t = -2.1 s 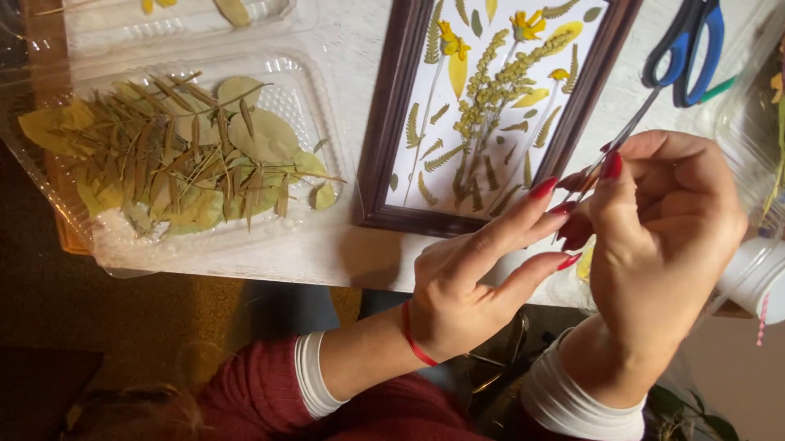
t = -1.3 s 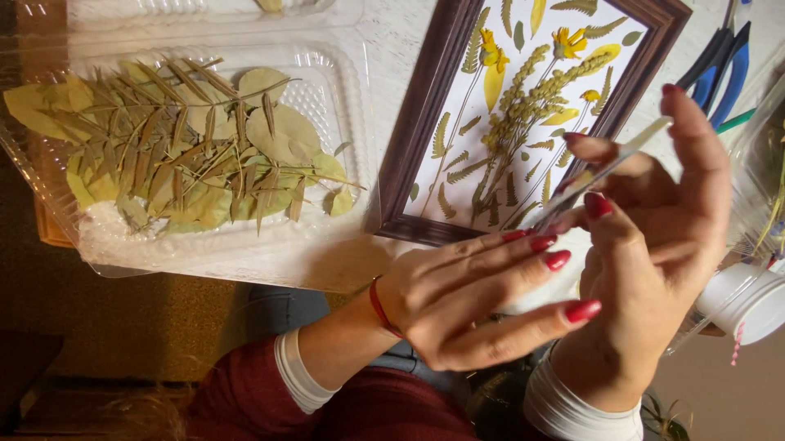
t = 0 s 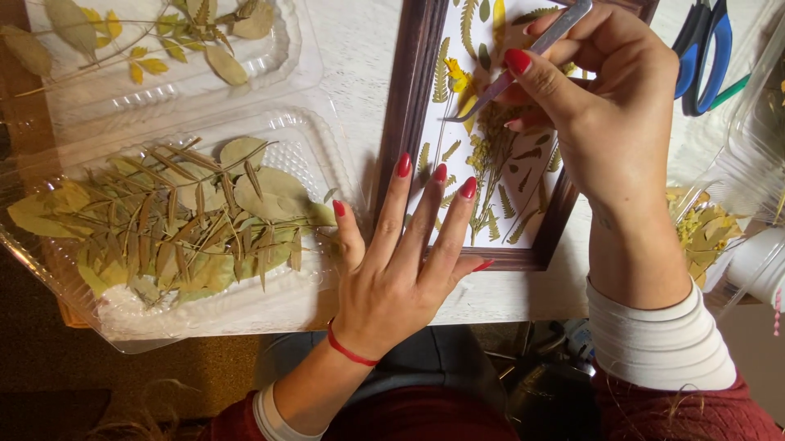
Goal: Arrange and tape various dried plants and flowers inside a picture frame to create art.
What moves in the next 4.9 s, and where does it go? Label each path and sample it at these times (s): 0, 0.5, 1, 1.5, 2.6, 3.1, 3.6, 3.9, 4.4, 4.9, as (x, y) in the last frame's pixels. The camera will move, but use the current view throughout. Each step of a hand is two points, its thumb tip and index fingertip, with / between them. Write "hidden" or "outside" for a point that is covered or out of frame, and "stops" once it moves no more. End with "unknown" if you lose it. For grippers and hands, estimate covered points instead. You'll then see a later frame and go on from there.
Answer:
metal tweezers: (521, 61) (534, 58) (779, 107) (712, 124) (515, 91) (511, 91) (706, 132) (697, 146) (704, 152) (582, 217)
yellow dried flower with long stem: (444, 119) (450, 121) (655, 148) (618, 158) hidden hidden (600, 148) stops
small dried fern piece: (450, 151) (450, 151) (450, 151) (450, 151) (450, 151) (436, 148) (610, 162) (617, 166) (607, 166) (607, 166)
left hand: (483, 255)/(466, 188) (492, 283)/(475, 212) (501, 324)/(488, 251) (504, 326)/(490, 251) (491, 312)/(451, 188) (494, 317)/(447, 189) (498, 354)/(465, 242) (498, 313)/(493, 261) (486, 306)/(483, 252) (442, 282)/(457, 243)
right hand: (523, 54)/(540, 43) (529, 55)/(545, 39) (757, 111)/(784, 110) (694, 120)/(727, 129) (510, 94)/(543, 81) (494, 98)/(532, 75) (688, 138)/(728, 122) (676, 157)/(714, 148) (692, 172)/(713, 158) (585, 221)/(598, 204)

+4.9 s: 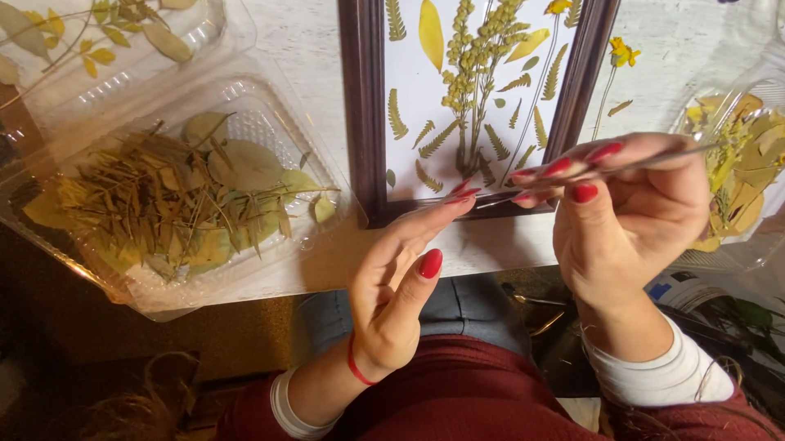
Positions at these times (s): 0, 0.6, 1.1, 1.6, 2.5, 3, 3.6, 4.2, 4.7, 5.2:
metal tweezers: (589, 174) (575, 170) (568, 162) (570, 163) (552, 167) (552, 159) (541, 155) (552, 152) (557, 160) (536, 65)
left hand: (434, 259)/(450, 216) (431, 258)/(444, 209) (433, 258)/(442, 211) (428, 260)/(436, 211) (429, 255)/(436, 208) (425, 260)/(433, 210) (425, 255)/(430, 207) (439, 257)/(438, 211) (436, 265)/(420, 200) (416, 220)/(395, 177)
right hand: (591, 178)/(607, 157) (564, 179)/(585, 157) (546, 170)/(568, 158) (554, 169)/(574, 162) (533, 170)/(551, 168) (542, 165)/(556, 160) (498, 177)/(532, 144) (489, 182)/(537, 155) (501, 187)/(541, 163) (473, 86)/(518, 66)

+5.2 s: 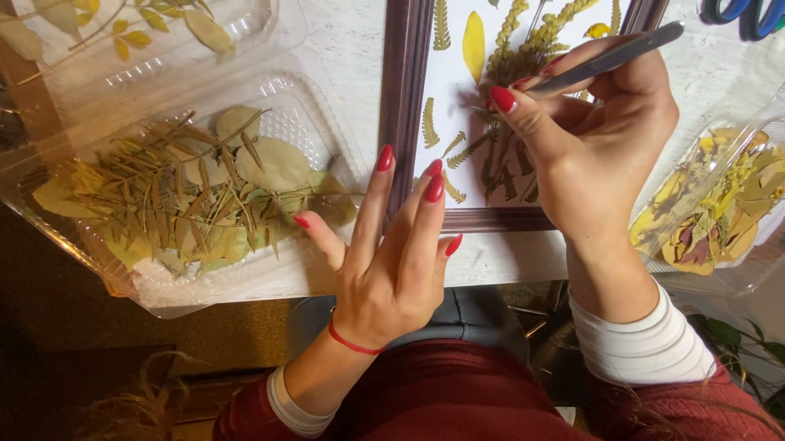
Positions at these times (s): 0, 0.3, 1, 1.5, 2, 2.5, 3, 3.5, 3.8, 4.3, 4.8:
metal tweezers: (579, 74) (572, 88) (567, 92) (565, 92) (571, 91) (571, 93) (568, 95) (564, 98) stops
left hand: (442, 221)/(432, 178) (444, 194)/(444, 149) (445, 176)/(457, 131) (446, 174)/(463, 124) (446, 170)/(465, 122) (433, 161)/(446, 110) (445, 164)/(457, 110) (439, 161)/(457, 108) (442, 164)/(461, 112) stops
right hand: (510, 90)/(560, 73) (508, 92)/(572, 72) (502, 91)/(566, 80) (501, 90)/(566, 80) (506, 88)/(568, 89) (502, 93)/(569, 82) (501, 91)/(566, 90) (499, 96)/(564, 86) (500, 93)/(559, 94) (499, 94)/(556, 96) (491, 94)/(552, 96)

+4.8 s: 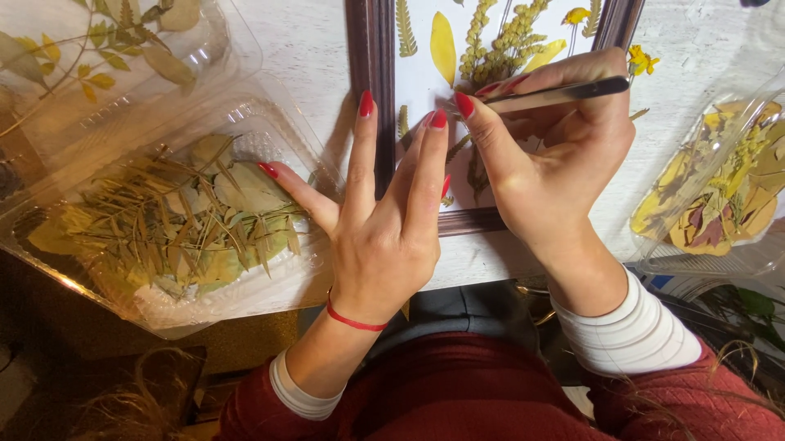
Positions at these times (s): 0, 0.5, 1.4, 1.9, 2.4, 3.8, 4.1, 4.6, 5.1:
metal tweezers: (540, 98) (540, 98) (540, 106) outside (736, 56) (761, 48) (593, 55) (534, 51) (522, 46)
small dried fern piece: (639, 114) (639, 114) (639, 114) (639, 114) (654, 109) (636, 111) (483, 122) (450, 126) (448, 117)
left hand: (430, 172)/(437, 118) (433, 170)/(442, 118) (440, 172)/(444, 124) (611, 249)/(621, 197) (640, 205)/(639, 143) (582, 288)/(569, 216) (493, 257)/(466, 206) (488, 236)/(449, 170) (492, 223)/(451, 154)
right hand: (469, 97)/(531, 95) (475, 101)/(532, 93) (482, 105)/(531, 98) (781, 74)/outside (723, 71)/(767, 43) (731, 73)/(781, 38) (565, 83)/(619, 59) (491, 81)/(540, 55) (494, 76)/(537, 49)

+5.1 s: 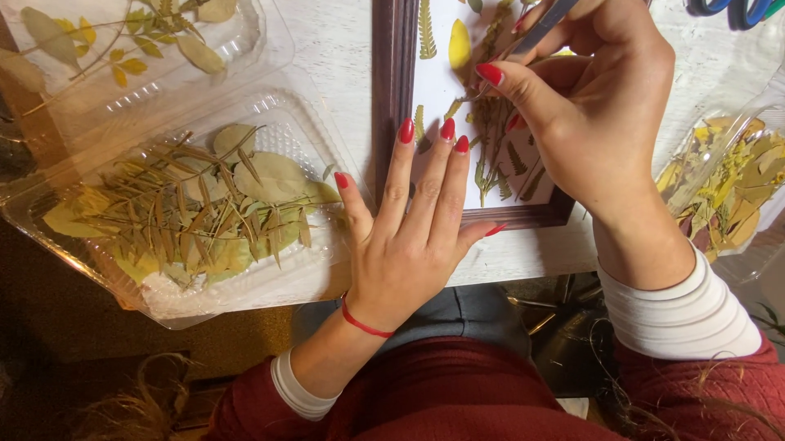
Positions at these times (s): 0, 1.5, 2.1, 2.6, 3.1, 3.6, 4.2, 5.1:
metal tweezers: (530, 39) (555, 43) (461, 188) (445, 180) (466, 180) (454, 174) (454, 179) (715, 169)
small dried fern piece: (454, 108) (470, 108) stops
left hand: (493, 215)/(456, 144) (501, 213)/(453, 138) (463, 315)/(455, 291) (463, 311)/(452, 288) (457, 316)/(443, 299) (455, 310)/(442, 293) (456, 308)/(441, 291) (459, 316)/(446, 292)
right hand: (500, 68)/(545, 41) (540, 56)/(580, 42) (468, 196)/(472, 181) (454, 191)/(465, 130) (463, 189)/(472, 162) (466, 191)/(471, 126) (470, 195)/(474, 144) (755, 137)/(725, 141)

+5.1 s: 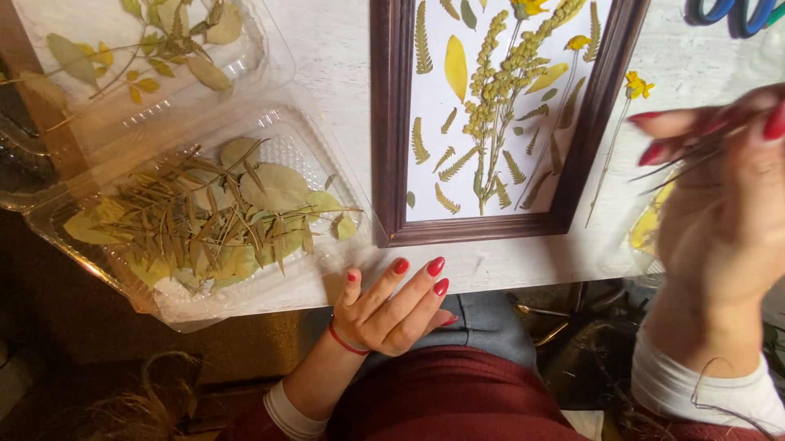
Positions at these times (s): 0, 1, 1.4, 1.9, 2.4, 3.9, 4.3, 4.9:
metal tweezers: (693, 157) outside outside hidden hidden hidden hidden hidden
small roll of clear tape: hidden outside outside (613, 310) (542, 345) (529, 357) (524, 344) (499, 360)
blue-handled scissors: (730, 15) (730, 15) (730, 15) (730, 15) (730, 15) (730, 15) outside outside
left hand: (454, 313)/(439, 289) (456, 356)/(461, 369) (417, 351)/(422, 359) (566, 359)/(580, 271) (519, 340)/(522, 315) (528, 355)/(537, 301) (521, 351)/(516, 296) (504, 357)/(495, 316)
right hand: (729, 124)/(701, 130) outside outside (626, 292)/(614, 269) (547, 337)/(549, 298) (637, 236)/(623, 225) outside outside

